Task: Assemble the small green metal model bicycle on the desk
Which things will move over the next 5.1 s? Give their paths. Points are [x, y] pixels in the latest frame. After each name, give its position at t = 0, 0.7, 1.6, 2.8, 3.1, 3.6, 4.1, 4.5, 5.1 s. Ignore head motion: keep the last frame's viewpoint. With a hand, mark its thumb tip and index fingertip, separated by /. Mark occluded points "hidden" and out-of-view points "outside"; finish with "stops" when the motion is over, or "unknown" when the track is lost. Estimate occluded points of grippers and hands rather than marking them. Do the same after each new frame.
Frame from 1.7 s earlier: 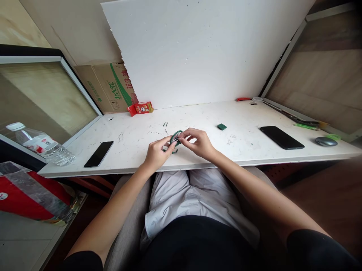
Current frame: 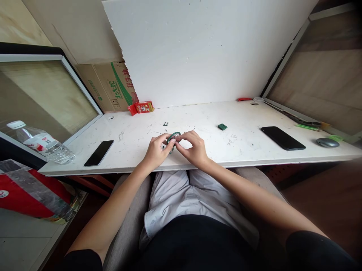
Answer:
small green metal model bicycle: [173, 141] [172, 141] [172, 145] [185, 148] [185, 146] [178, 140] stops
left hand: [175, 140]/[176, 139] [172, 142]/[174, 139] [171, 133]/[172, 136] [179, 142]/[179, 138] [178, 141]/[177, 139] [175, 140]/[172, 138] [176, 143]/[175, 140] [174, 142]/[174, 139] [174, 140]/[175, 139]
right hand: [176, 141]/[176, 141] [177, 141]/[183, 139] [175, 142]/[177, 138] [179, 138]/[180, 127] [179, 140]/[179, 131] [177, 143]/[175, 137] [178, 145]/[177, 142] stops

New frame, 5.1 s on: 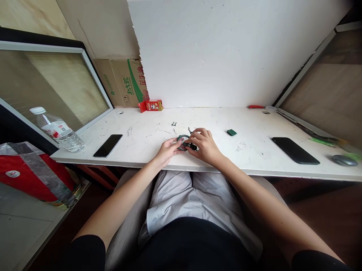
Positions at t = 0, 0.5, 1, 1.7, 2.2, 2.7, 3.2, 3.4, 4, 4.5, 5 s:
small green metal model bicycle: [187, 142] [186, 142] [174, 127] [151, 120] [154, 121] [162, 122] [166, 123] [176, 124] [192, 130] stops
left hand: [183, 141]/[184, 139] [185, 144]/[186, 142] [165, 130]/[164, 130] [144, 125]/[141, 125] [148, 126]/[146, 125] [154, 127]/[153, 127] [159, 129]/[158, 129] [168, 133]/[167, 131] [183, 141]/[181, 139] [185, 142]/[183, 140] [186, 142]/[184, 137]
right hand: [187, 146]/[185, 144] [187, 146]/[184, 145] [210, 128]/[203, 124] [180, 130]/[177, 129] [176, 129]/[176, 130] [179, 127]/[177, 126] [194, 120]/[192, 120] [197, 125]/[197, 126] [191, 140]/[188, 142] [191, 142]/[189, 145] [190, 144]/[194, 149]

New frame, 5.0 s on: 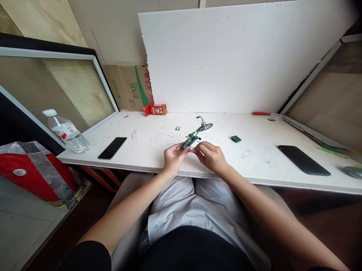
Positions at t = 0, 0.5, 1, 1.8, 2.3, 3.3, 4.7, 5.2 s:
left hand: [191, 147]/[188, 143] [190, 148]/[188, 144] [191, 148]/[189, 143] [191, 149]/[186, 145] [190, 149]/[185, 146] [193, 150]/[185, 150] [186, 144]/[179, 145] [187, 146]/[180, 146]
right hand: [195, 150]/[198, 155] [196, 150]/[196, 153] [197, 149]/[195, 152] [198, 149]/[197, 152] [196, 149]/[197, 151] [195, 149]/[200, 155] [213, 254]/[200, 209] unknown

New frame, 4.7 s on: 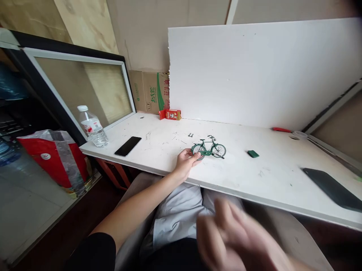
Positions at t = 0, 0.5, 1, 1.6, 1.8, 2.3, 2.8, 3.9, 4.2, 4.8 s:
small green metal model bicycle: [208, 148] [210, 149] [211, 149] [211, 150] [212, 150] [215, 149] [214, 152] [204, 155] [194, 144] [180, 131]
left hand: [201, 153]/[193, 153] [203, 155]/[193, 154] [203, 155]/[194, 153] [202, 155]/[198, 149] [203, 157]/[203, 150] [206, 160]/[202, 149] [206, 159]/[204, 149] [203, 160]/[200, 156] [188, 148]/[185, 146] [174, 136]/[172, 135]

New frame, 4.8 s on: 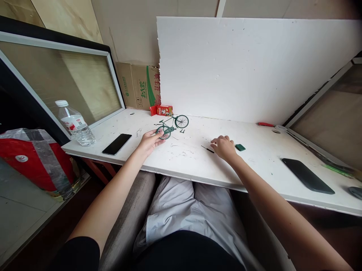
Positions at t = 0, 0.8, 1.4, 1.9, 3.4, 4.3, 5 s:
small green metal model bicycle: [171, 126] [178, 126] [188, 134] [201, 145] stops
left hand: [165, 132]/[163, 131] [172, 133]/[160, 123] [183, 141]/[177, 135] [196, 152]/[194, 149] [192, 156]/[195, 150] stops
right hand: [213, 143]/[211, 144] [187, 135]/[186, 137] [206, 138]/[205, 140] [196, 149]/[195, 149] [196, 152]/[200, 151] [195, 153]/[207, 151] [195, 154]/[205, 151]

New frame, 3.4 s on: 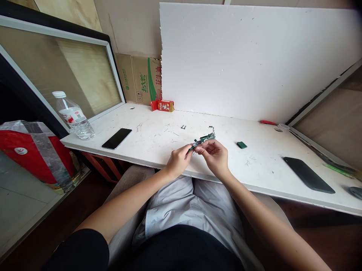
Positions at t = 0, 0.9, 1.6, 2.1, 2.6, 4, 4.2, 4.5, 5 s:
small green metal model bicycle: [202, 140] [201, 141] [202, 142] [205, 146] [207, 148] [207, 143] [200, 136] [194, 131] [201, 137]
left hand: [194, 152]/[196, 146] [191, 152]/[196, 149] [192, 152]/[196, 147] [199, 151]/[198, 149] [201, 155]/[199, 150] [196, 148]/[192, 145] [189, 142]/[186, 141] [184, 139]/[182, 137] [190, 144]/[188, 142]

